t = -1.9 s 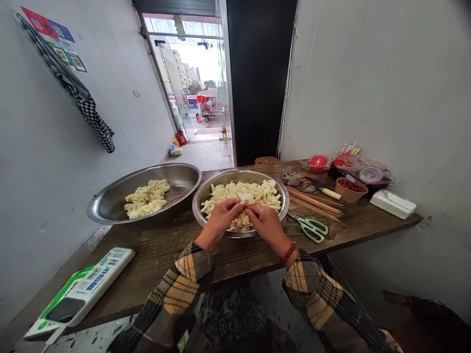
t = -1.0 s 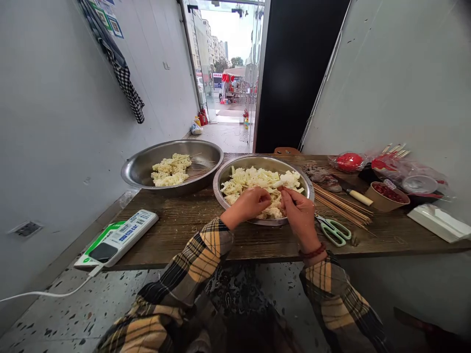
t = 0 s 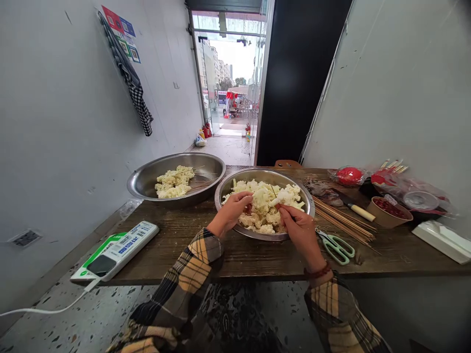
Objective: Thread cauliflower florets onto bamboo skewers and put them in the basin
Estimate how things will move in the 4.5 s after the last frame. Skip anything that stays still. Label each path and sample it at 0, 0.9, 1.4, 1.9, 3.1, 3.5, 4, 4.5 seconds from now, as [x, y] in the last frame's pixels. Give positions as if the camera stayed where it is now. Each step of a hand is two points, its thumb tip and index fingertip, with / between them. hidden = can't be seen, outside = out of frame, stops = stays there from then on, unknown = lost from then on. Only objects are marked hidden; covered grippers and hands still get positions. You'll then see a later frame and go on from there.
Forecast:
bamboo skewer: [277, 200] [264, 205] stops
round white cauliflower floret: [285, 197] [271, 205] stops
long-stemmed cauliflower floret: [260, 198] [250, 193] [246, 192] [243, 192] [244, 196] [248, 198] [256, 204] [257, 205]
left hand: [256, 198]/[257, 201] [250, 195]/[248, 190] [250, 197]/[243, 191] [248, 197]/[241, 190] [245, 194]/[246, 195] [248, 194]/[247, 198] [255, 199]/[254, 201] [254, 197]/[254, 201]
right hand: [280, 210]/[274, 209] [271, 215]/[266, 220] [270, 216]/[264, 217] [268, 218]/[265, 224] [269, 218]/[263, 218] [270, 218]/[265, 222] [270, 217]/[264, 217] [270, 218]/[263, 215]

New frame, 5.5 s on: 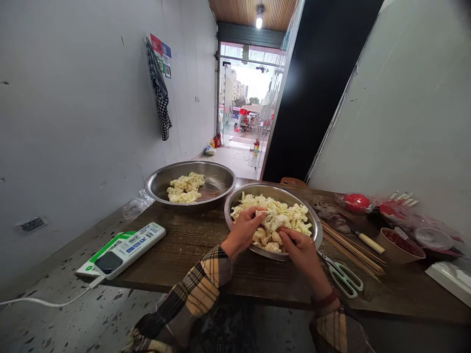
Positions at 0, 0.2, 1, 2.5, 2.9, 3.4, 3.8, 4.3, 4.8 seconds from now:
bamboo skewer: [275, 223] [275, 222] [281, 225] [274, 224] [272, 222] [277, 224] [279, 225] [280, 222] [298, 220]
round white cauliflower floret: [282, 222] [281, 221] [287, 223] [279, 218] [278, 215] [281, 218] [284, 220] [286, 220] [305, 216]
long-stemmed cauliflower floret: [271, 219] [270, 218] [273, 217] [268, 213] [265, 211] [269, 214] [271, 216] [273, 216] [291, 213]
left hand: [269, 213]/[268, 214] [267, 212]/[266, 214] [261, 209]/[270, 206] [271, 209]/[271, 213] [272, 211]/[269, 211] [277, 213]/[273, 213] [278, 214]/[274, 213] [282, 216]/[278, 215] [272, 207]/[271, 205]
right hand: [281, 233]/[274, 231] [280, 234]/[273, 231] [284, 235]/[284, 248] [281, 233]/[273, 231] [278, 234]/[272, 231] [281, 230]/[277, 241] [282, 231]/[276, 236] [284, 230]/[279, 240] [300, 225]/[292, 228]

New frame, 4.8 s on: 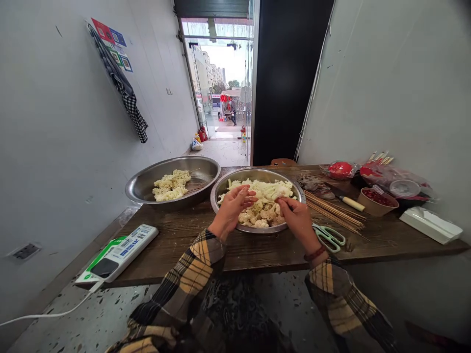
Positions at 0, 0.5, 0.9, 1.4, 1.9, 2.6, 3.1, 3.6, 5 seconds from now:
bamboo skewer: [277, 196] [284, 195] [281, 195] [280, 196] [277, 197] [265, 204] stops
round white cauliflower floret: [283, 191] [291, 191] [288, 192] [288, 193] [284, 193] [273, 201] stops
long-stemmed cauliflower floret: [271, 191] [280, 191] [278, 191] [277, 193] [273, 194] [262, 204] stops
left hand: [249, 189]/[251, 188] [248, 189]/[248, 190] [242, 209]/[243, 211] [247, 188]/[243, 191] [248, 190]/[245, 188] [246, 188]/[244, 190] [245, 189]/[242, 190] [244, 189]/[243, 189] [249, 194]/[249, 196]
right hand: [279, 201]/[274, 204] [287, 201]/[282, 203] [286, 201]/[280, 201] [284, 202]/[278, 202] [283, 203]/[277, 204] [272, 211]/[269, 214] [273, 211]/[269, 214] [272, 211]/[268, 214] [272, 212]/[270, 218]

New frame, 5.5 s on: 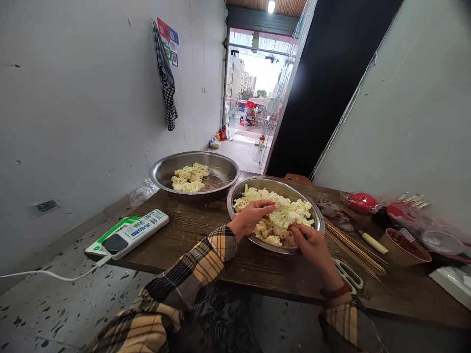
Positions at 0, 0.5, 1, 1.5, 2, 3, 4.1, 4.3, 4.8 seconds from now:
bamboo skewer: [286, 220] [282, 218] [275, 216] [280, 220] [294, 213] [301, 212] stops
round white cauliflower floret: [293, 218] [289, 215] [283, 213] [287, 216] [303, 211] [310, 211] stops
long-stemmed cauliflower floret: [281, 220] [278, 216] [272, 212] [277, 215] [292, 209] [300, 207] stops
small pale cauliflower floret: [277, 208] [274, 206] [267, 203] [273, 208] [290, 201] [301, 199] stops
left hand: [277, 208]/[277, 208] [276, 205]/[277, 207] [270, 199]/[273, 203] [275, 205]/[279, 210] [270, 197]/[274, 199] [269, 211]/[263, 217] [268, 208]/[264, 211] [261, 223]/[254, 222] [254, 226]/[250, 223]
right hand: [292, 229]/[286, 232] [288, 227]/[283, 230] [281, 226]/[274, 225] [283, 227]/[287, 244] [294, 221]/[286, 228] [304, 219]/[296, 220] [304, 220]/[295, 221] stops

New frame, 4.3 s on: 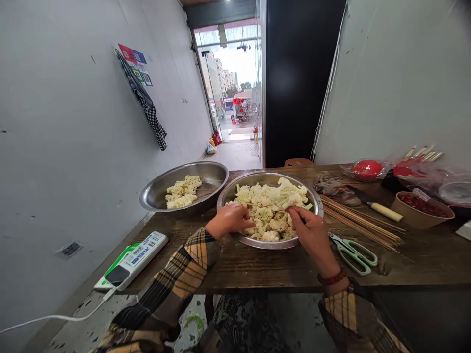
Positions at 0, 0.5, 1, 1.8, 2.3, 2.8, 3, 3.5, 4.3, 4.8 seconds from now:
bamboo skewer: [287, 201] [286, 202] [286, 202] [275, 209] [272, 211] [270, 213] stops
round white cauliflower floret: [297, 198] [297, 199] [296, 199] [286, 207] [284, 208] [281, 210] stops
long-stemmed cauliflower floret: [286, 198] [285, 198] [285, 199] [275, 208] [272, 211] [270, 214] stops
small pale cauliflower floret: [284, 189] [283, 189] [282, 191] [269, 203] [267, 206] [265, 209] stops
pale cauliflower floret: hidden hidden [247, 201] [256, 191] [250, 192] [248, 193] stops
left hand: [254, 223]/[247, 224] [249, 227]/[245, 225] [248, 205]/[246, 206] [252, 194]/[254, 187] [252, 199]/[248, 195] [247, 198]/[246, 191] [246, 197]/[244, 188] [246, 198]/[242, 193] [247, 198]/[244, 192] [242, 195]/[240, 194]
right hand: [291, 211]/[284, 215] [290, 211]/[284, 217] [291, 212]/[284, 215] [283, 218]/[280, 224] [281, 220]/[280, 228] stops

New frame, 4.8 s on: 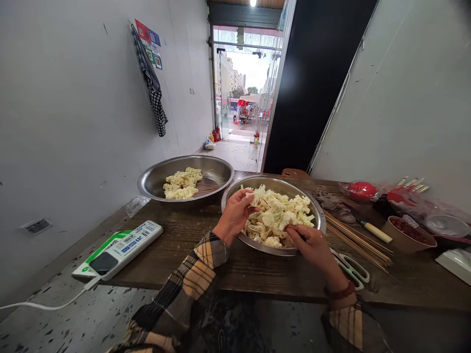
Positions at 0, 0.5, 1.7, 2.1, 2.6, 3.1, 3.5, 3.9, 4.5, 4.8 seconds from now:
long-stemmed cauliflower floret: [277, 220] [277, 220] [278, 220] [278, 219] [277, 218] [271, 213] [273, 213] [275, 214] [275, 210] [275, 210]
small pale cauliflower floret: [273, 214] [273, 214] [274, 213] [274, 212] [273, 212] [266, 207] [268, 206] stops
pale cauliflower floret: [258, 195] [259, 195] [265, 200] [267, 202] [264, 203] [256, 200] [258, 199] [262, 200] stops
left hand: [256, 196]/[252, 194] [256, 196]/[253, 194] [265, 202]/[261, 202] [269, 206]/[265, 205] [268, 202]/[268, 204] [262, 197]/[262, 201] [265, 199]/[264, 203] [268, 201]/[268, 203] [266, 198]/[272, 194] [272, 199]/[271, 194]
right hand: [289, 230]/[285, 238] [288, 230]/[285, 239] [289, 229]/[288, 241] [289, 229]/[290, 244] [287, 229]/[284, 238] [282, 229]/[275, 228] [282, 227]/[275, 231] [283, 226]/[279, 236] [283, 221]/[278, 232] [280, 224]/[273, 228]

